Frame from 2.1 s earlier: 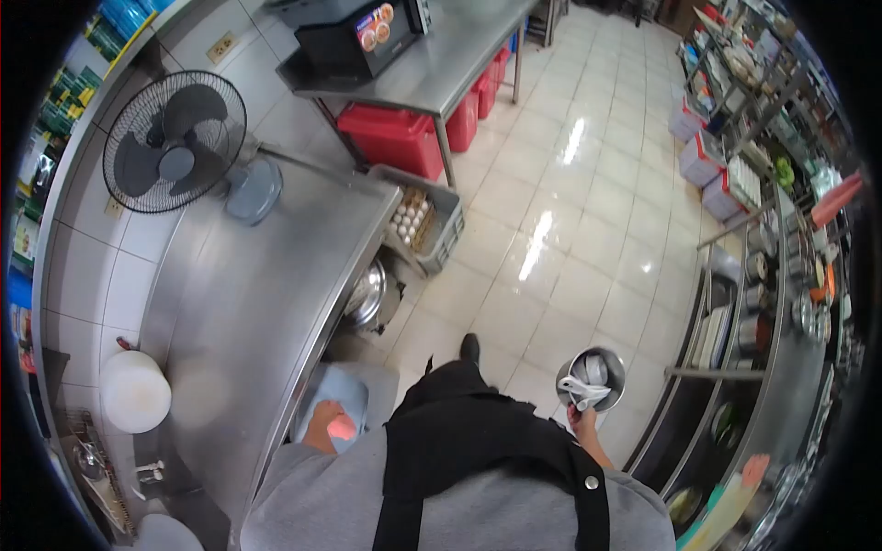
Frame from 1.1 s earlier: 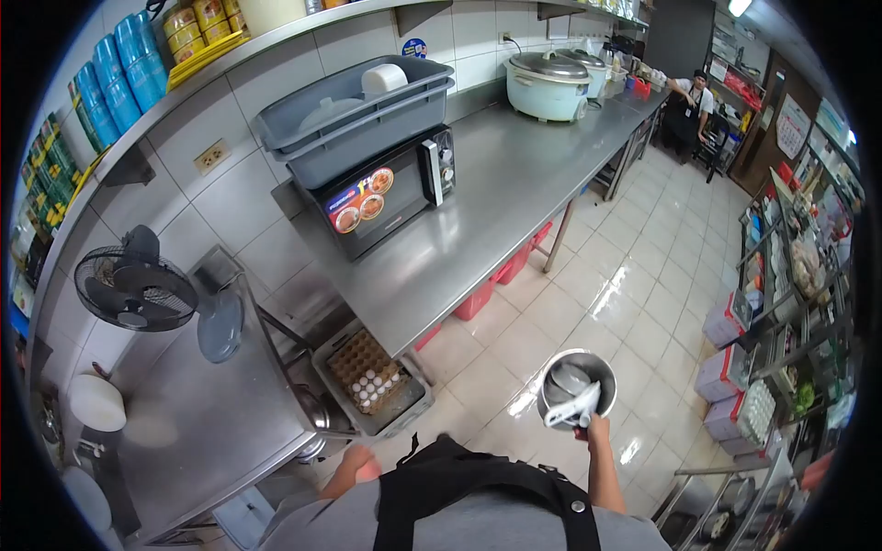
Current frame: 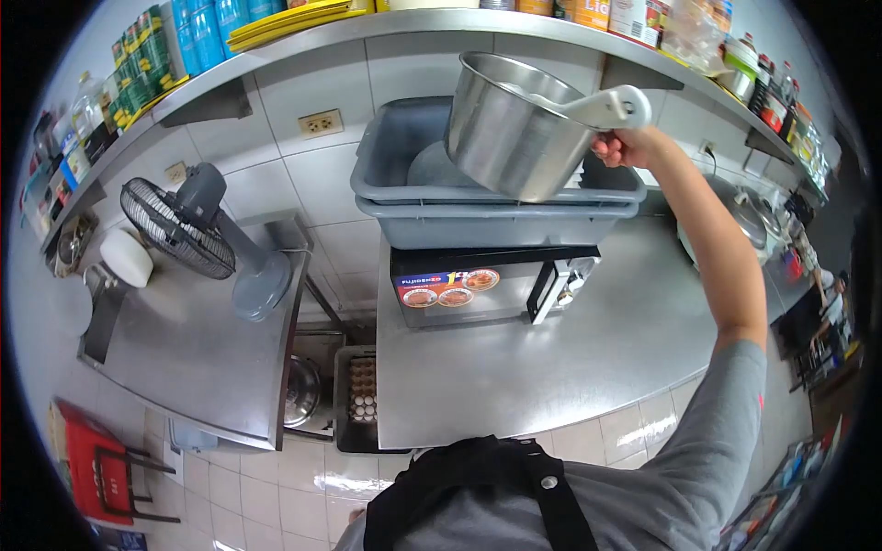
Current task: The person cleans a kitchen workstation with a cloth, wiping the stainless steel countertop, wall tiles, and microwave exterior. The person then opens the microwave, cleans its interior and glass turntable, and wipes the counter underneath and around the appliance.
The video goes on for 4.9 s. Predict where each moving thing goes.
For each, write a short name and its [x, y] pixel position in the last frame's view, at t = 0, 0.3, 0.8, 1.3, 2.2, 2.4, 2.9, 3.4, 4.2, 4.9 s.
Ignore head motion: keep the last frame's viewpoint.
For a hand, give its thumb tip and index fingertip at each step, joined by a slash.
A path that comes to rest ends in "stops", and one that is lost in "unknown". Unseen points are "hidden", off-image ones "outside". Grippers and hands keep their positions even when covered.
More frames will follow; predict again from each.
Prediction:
pink cleaning cloth: hidden hidden [308, 337] [442, 174] [379, 166] [389, 156] [500, 348] [496, 265] [497, 249] [569, 361]
steel pot with white utensils: [521, 128] [512, 85] [518, 111] [529, 104] [503, 153] stops
translucent plastic dome cover: [441, 168] [441, 168] [441, 168] [486, 169] [438, 140] stops
left hand: [373, 492]/[370, 494] [386, 508]/[386, 511] [327, 325]/[319, 313] [477, 151]/[467, 136] [395, 118]/[388, 120] [400, 104]/[388, 100] [489, 325]/[485, 309] [416, 392]/[417, 380] [424, 400]/[423, 392] [528, 399]/[529, 392]
right hand: [588, 111]/[593, 131] [546, 88]/[544, 98] [547, 99]/[540, 112] [560, 96]/[550, 107] [523, 136]/[521, 153] [534, 119]/[532, 138] [490, 366]/[494, 331] [494, 269]/[503, 250] [475, 261]/[483, 242] [571, 379]/[579, 362]

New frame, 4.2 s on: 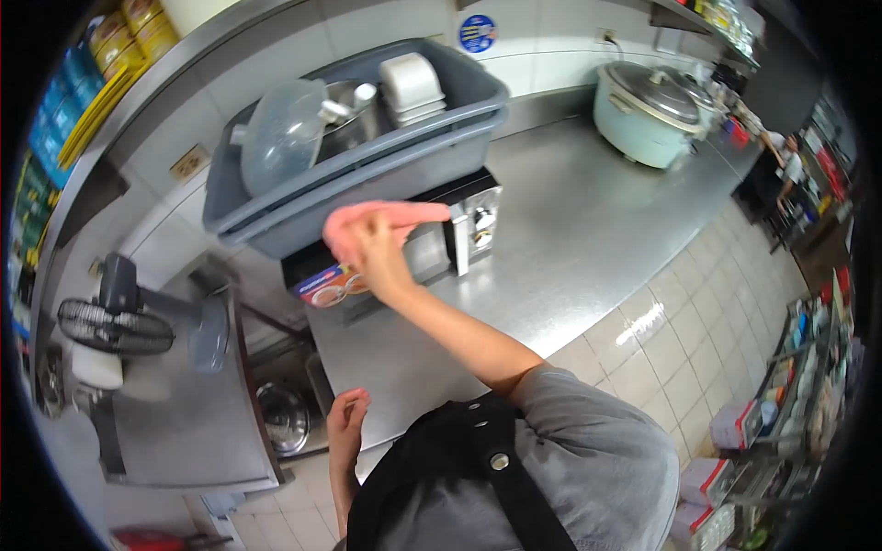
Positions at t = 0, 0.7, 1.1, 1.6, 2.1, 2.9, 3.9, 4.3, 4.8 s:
pink cleaning cloth: [369, 223] [507, 302] [598, 297] [657, 227] [718, 358] [751, 195] [736, 152] [753, 157] [748, 139]
left hand: [363, 399]/[361, 390] [465, 366]/[465, 356] [589, 334]/[588, 324] [641, 265]/[641, 263] [725, 211]/[725, 212] [738, 192]/[738, 192] [749, 163]/[748, 164] [751, 143]/[751, 144] [752, 147]/[752, 147]
right hand: [352, 245]/[351, 223] [520, 319]/[522, 299] [608, 317]/[607, 296] [667, 236]/[669, 224] [726, 335]/[724, 322] [762, 190]/[759, 192] [736, 152]/[735, 146] [751, 150]/[751, 149] [746, 131]/[745, 130]

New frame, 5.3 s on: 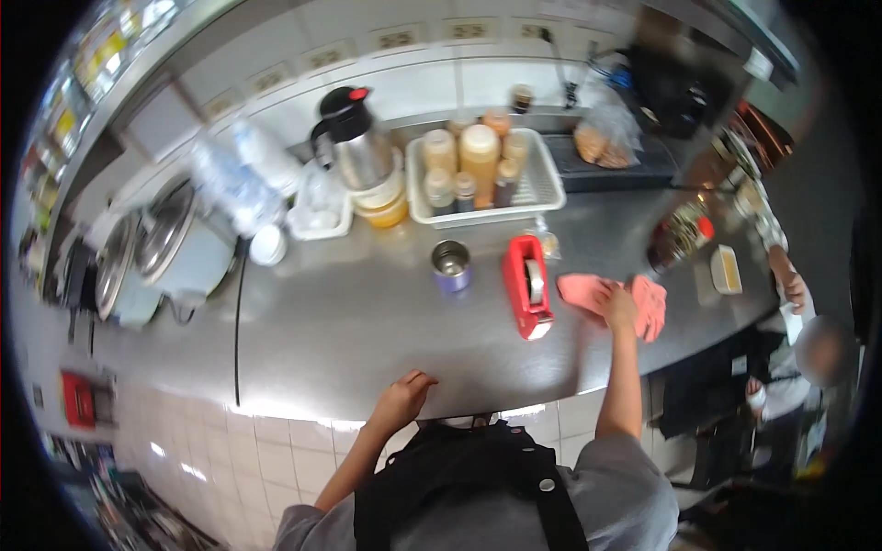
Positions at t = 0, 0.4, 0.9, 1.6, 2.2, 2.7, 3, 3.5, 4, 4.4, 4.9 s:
pink cleaning cloth: [584, 291] [584, 291] [584, 291] [584, 291] [584, 291] [584, 291] [584, 291] [584, 291] [584, 291] [594, 307] [550, 297]
red tape dispenser: [528, 287] [528, 289] [516, 336] [321, 335] [324, 320] stops
left hand: [428, 384]/[434, 379] [399, 391]/[404, 383] [372, 401]/[377, 394] [258, 491]/[259, 484] [187, 468]/[187, 464] [251, 504]/[255, 506] [188, 461]/[191, 459] [193, 414]/[195, 411] [222, 449]/[224, 445] [213, 469]/[216, 467] [223, 476]/[226, 475]
right hand: [601, 287]/[604, 277] [523, 331]/[535, 305] [508, 367]/[527, 330] [323, 372]/[325, 333] [213, 401]/[221, 386] [153, 389]/[154, 373] [166, 371]/[170, 356] [228, 368]/[232, 361] [482, 321]/[497, 307] [549, 277]/[571, 269] [527, 295]/[547, 286]

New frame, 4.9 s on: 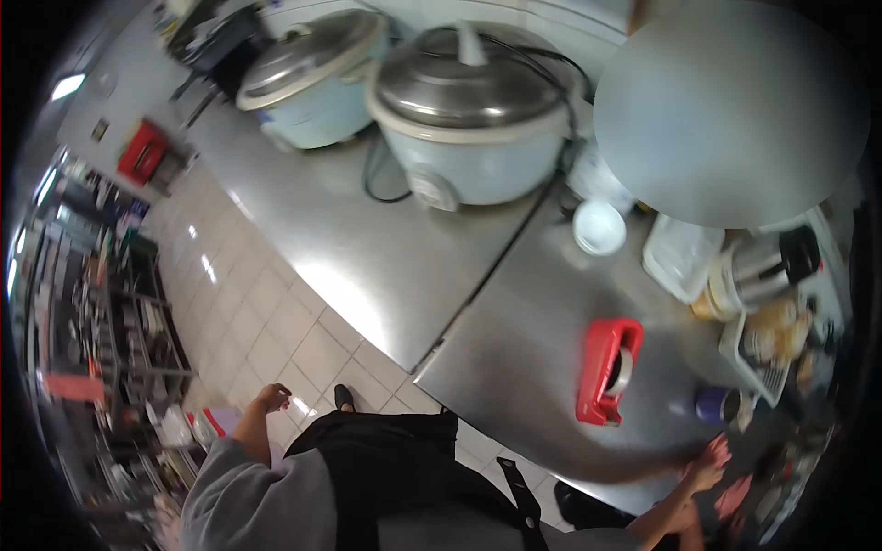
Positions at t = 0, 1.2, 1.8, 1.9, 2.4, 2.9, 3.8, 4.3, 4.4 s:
pink cleaning cloth: [715, 453] [324, 202] [250, 154] [258, 138] [278, 125] [278, 125] [271, 100] [257, 110] [239, 127]
black power cord with plug: hidden [243, 33] [243, 33] [243, 33] [243, 33] [250, 36] [302, 97] stops
left hand: [288, 393]/[290, 391] [244, 364]/[247, 363] [210, 307]/[212, 307] [205, 298]/[208, 298] [186, 207]/[188, 206] [187, 217]/[189, 217] [190, 97]/[191, 95] [206, 83]/[205, 87] [206, 83]/[205, 87]
right hand: [715, 446]/[726, 449] [277, 213]/[281, 189] [217, 158]/[216, 149] [220, 143]/[222, 133] [236, 91]/[243, 91] [237, 27]/[240, 29] [237, 87]/[242, 82] [238, 93]/[241, 83] [223, 98]/[228, 96]

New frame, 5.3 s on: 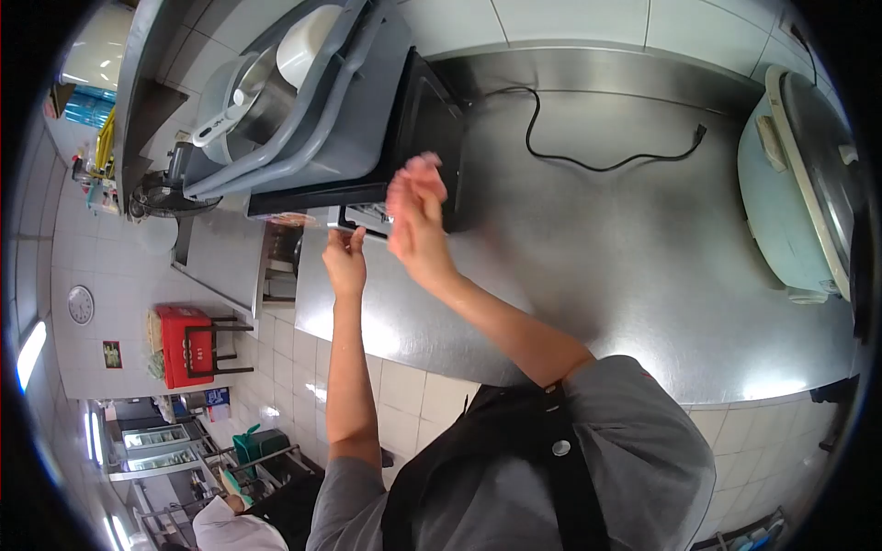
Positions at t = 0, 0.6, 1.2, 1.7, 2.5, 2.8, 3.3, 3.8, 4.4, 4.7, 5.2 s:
pink cleaning cloth: [415, 190] [411, 92] [469, 137] [487, 236] [448, 303] [463, 250] [334, 286] [302, 191] [335, 200] [363, 191] [417, 193]
left hand: [361, 224]/[352, 233] [361, 224]/[352, 230] [365, 225]/[356, 229] [367, 225]/[357, 236] [323, 290]/[310, 276] [318, 362]/[312, 352] [308, 379]/[301, 368] [295, 335]/[289, 323] [261, 300]/[259, 291] [238, 247]/[230, 232] [251, 226]/[246, 205]
right hand: [402, 208]/[407, 175] [413, 114]/[405, 89] [457, 121]/[455, 106] [469, 253]/[466, 239] [413, 304]/[403, 293] [408, 289]/[400, 263] [302, 299]/[304, 286] [270, 232]/[259, 223] [288, 240]/[275, 228] [302, 240]/[283, 223] [332, 228]/[333, 225]

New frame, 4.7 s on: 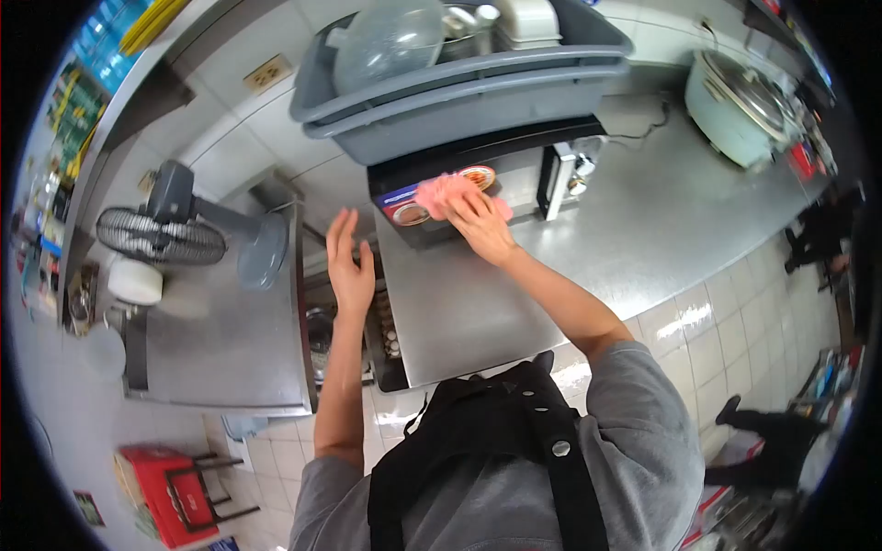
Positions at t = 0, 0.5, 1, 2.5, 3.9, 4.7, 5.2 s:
pink cleaning cloth: [455, 197] [533, 183] [527, 195] [586, 133] [655, 193] [579, 180] [602, 177]
black microwave oven: [485, 182] [485, 182] [485, 182] [485, 182] [485, 182] [476, 184] [496, 216]
left hand: [362, 243]/[358, 213] [386, 209]/[388, 171] [382, 214]/[387, 174] [379, 214]/[389, 174] [535, 196]/[538, 181] [364, 173]/[368, 175] [376, 244]/[372, 240]
right hand: [459, 222]/[437, 200] [517, 189]/[543, 171] [507, 202]/[539, 192] [577, 138]/[589, 124] [650, 203]/[656, 190] [576, 154]/[573, 150] [585, 149]/[576, 148]

